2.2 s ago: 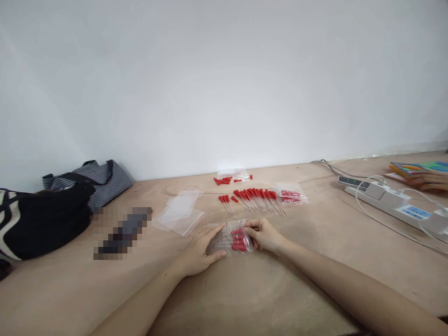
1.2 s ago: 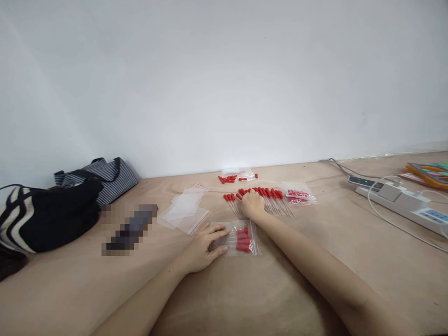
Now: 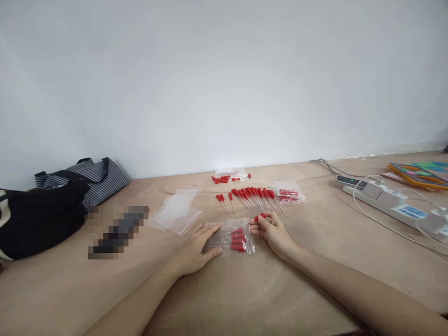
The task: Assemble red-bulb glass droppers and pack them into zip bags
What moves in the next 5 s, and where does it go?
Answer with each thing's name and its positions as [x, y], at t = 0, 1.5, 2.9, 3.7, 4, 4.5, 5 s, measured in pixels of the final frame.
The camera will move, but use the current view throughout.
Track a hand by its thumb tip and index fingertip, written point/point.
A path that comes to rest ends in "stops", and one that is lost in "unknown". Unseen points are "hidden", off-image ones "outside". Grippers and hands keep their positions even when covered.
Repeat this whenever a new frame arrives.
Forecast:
clear zip bag: [231, 237] [229, 236] [224, 234] [226, 224] stops
red-bulb glass dropper: [253, 220] [230, 229] hidden hidden hidden hidden hidden
left hand: [221, 249]/[223, 226] [221, 249]/[224, 224] [208, 229]/[211, 225] [221, 246]/[225, 236] [216, 237]/[218, 238] stops
right hand: [256, 213]/[263, 216] [242, 227]/[240, 228] [245, 240]/[245, 236] [247, 236]/[239, 235] [245, 239]/[239, 232] [241, 233]/[244, 235] [237, 233]/[238, 235]

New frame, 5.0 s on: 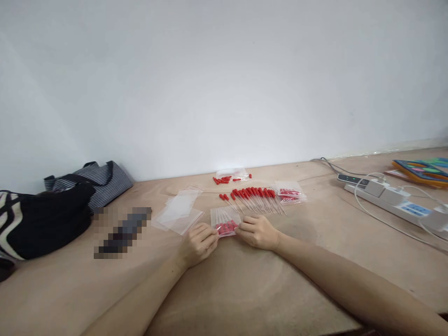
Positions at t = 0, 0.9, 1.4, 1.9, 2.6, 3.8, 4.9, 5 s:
clear zip bag: [225, 222] [224, 222] [223, 222] [221, 221] [220, 223] [220, 230] [286, 191] [284, 189]
left hand: [218, 238]/[220, 241] [220, 236]/[224, 238] [216, 235]/[221, 237] [217, 236]/[223, 237] [218, 235]/[221, 237] [226, 249]/[227, 251] [211, 230]/[211, 222] [205, 225]/[204, 216]
right hand: [238, 233]/[239, 234] [227, 234]/[229, 236] [226, 235]/[227, 236] [228, 232]/[228, 234] [229, 234]/[232, 238] [230, 243]/[223, 234] [290, 190]/[285, 185] [283, 193]/[281, 192]

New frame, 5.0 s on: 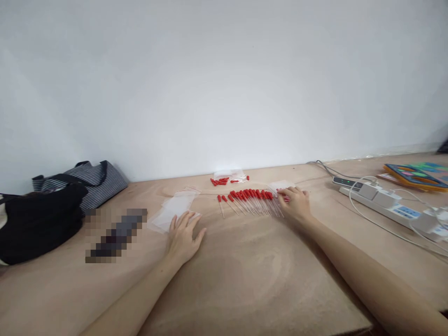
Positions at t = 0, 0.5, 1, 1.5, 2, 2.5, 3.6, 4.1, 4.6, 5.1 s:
clear zip bag: [178, 221] [192, 225] [200, 229] [209, 237] [211, 240] [213, 239] [227, 237] stops
red-bulb glass dropper: hidden hidden [276, 202] [266, 213] [255, 215] [255, 226] [241, 237] [241, 237] [235, 240] [231, 236]
left hand: [202, 228]/[201, 218] [214, 239]/[213, 227] [213, 245]/[213, 232] [218, 256]/[224, 237] [226, 258]/[228, 231] [234, 251]/[226, 225] [227, 249]/[228, 231] unknown
right hand: [280, 195]/[278, 195] [270, 212]/[272, 215] [276, 201]/[277, 204] [272, 198]/[272, 201] [252, 216]/[248, 218] [262, 224]/[256, 225] [252, 234]/[251, 236] [256, 231]/[256, 232] [249, 232]/[250, 237] [242, 235]/[241, 234]

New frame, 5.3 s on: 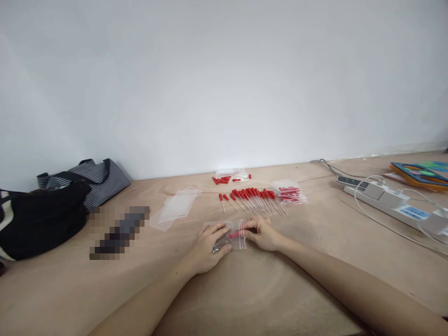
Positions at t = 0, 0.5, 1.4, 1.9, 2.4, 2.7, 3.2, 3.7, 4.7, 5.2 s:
red-bulb glass dropper: [223, 203] [223, 203] [259, 205] [260, 219] [245, 232] [236, 237] hidden hidden hidden hidden
red-bulb glass dropper: [230, 203] [230, 203] [230, 203] [230, 203] [230, 203] [230, 203] [230, 203] [228, 203] [255, 218] [234, 229]
left hand: [229, 247]/[231, 229] [223, 240]/[228, 232] [225, 242]/[229, 232] [224, 242]/[230, 232] [223, 248]/[230, 233] [224, 247]/[230, 233] [225, 246]/[230, 232] [225, 248]/[230, 233] [225, 246]/[226, 218] [225, 247]/[226, 217]
right hand: [239, 233]/[238, 236] [243, 218]/[245, 221] [256, 205]/[261, 186] [261, 212]/[263, 209] [252, 234]/[256, 230] [249, 238]/[244, 239] [255, 223]/[253, 225] [230, 204]/[227, 201] [257, 211]/[262, 209] [239, 224]/[237, 226]

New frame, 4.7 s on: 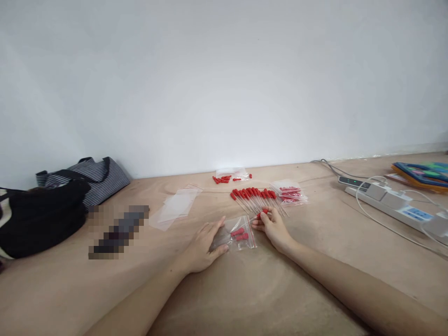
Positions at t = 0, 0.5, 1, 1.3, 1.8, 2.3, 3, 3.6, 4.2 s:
red-bulb glass dropper: [256, 218] [235, 229] hidden hidden hidden hidden hidden hidden hidden
red-bulb glass dropper: [238, 202] [238, 202] [238, 202] [238, 202] [238, 202] [235, 201] [268, 217] [247, 233] [235, 240]
left hand: [226, 246]/[227, 218] [225, 247]/[227, 217] [226, 247]/[227, 219] [227, 247]/[227, 220] [227, 247]/[228, 226] stops
right hand: [258, 211]/[262, 209] [239, 224]/[237, 226] [243, 238]/[249, 234] [243, 240]/[247, 240] [248, 224]/[249, 225] [235, 203]/[234, 201] [266, 212]/[274, 198] [257, 225]/[259, 220] [249, 236]/[250, 234]

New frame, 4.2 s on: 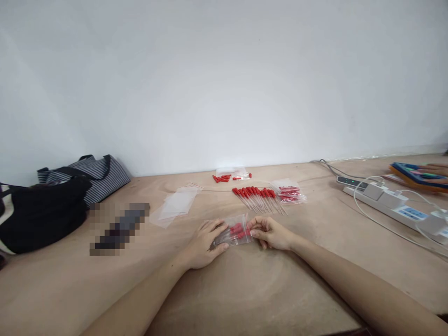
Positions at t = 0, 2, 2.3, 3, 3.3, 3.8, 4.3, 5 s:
red-bulb glass dropper: [239, 197] [241, 193] [247, 197] [267, 211] [260, 216] [258, 216] [244, 221] [231, 223]
right hand: [248, 233]/[249, 232] [245, 198]/[246, 199] unknown

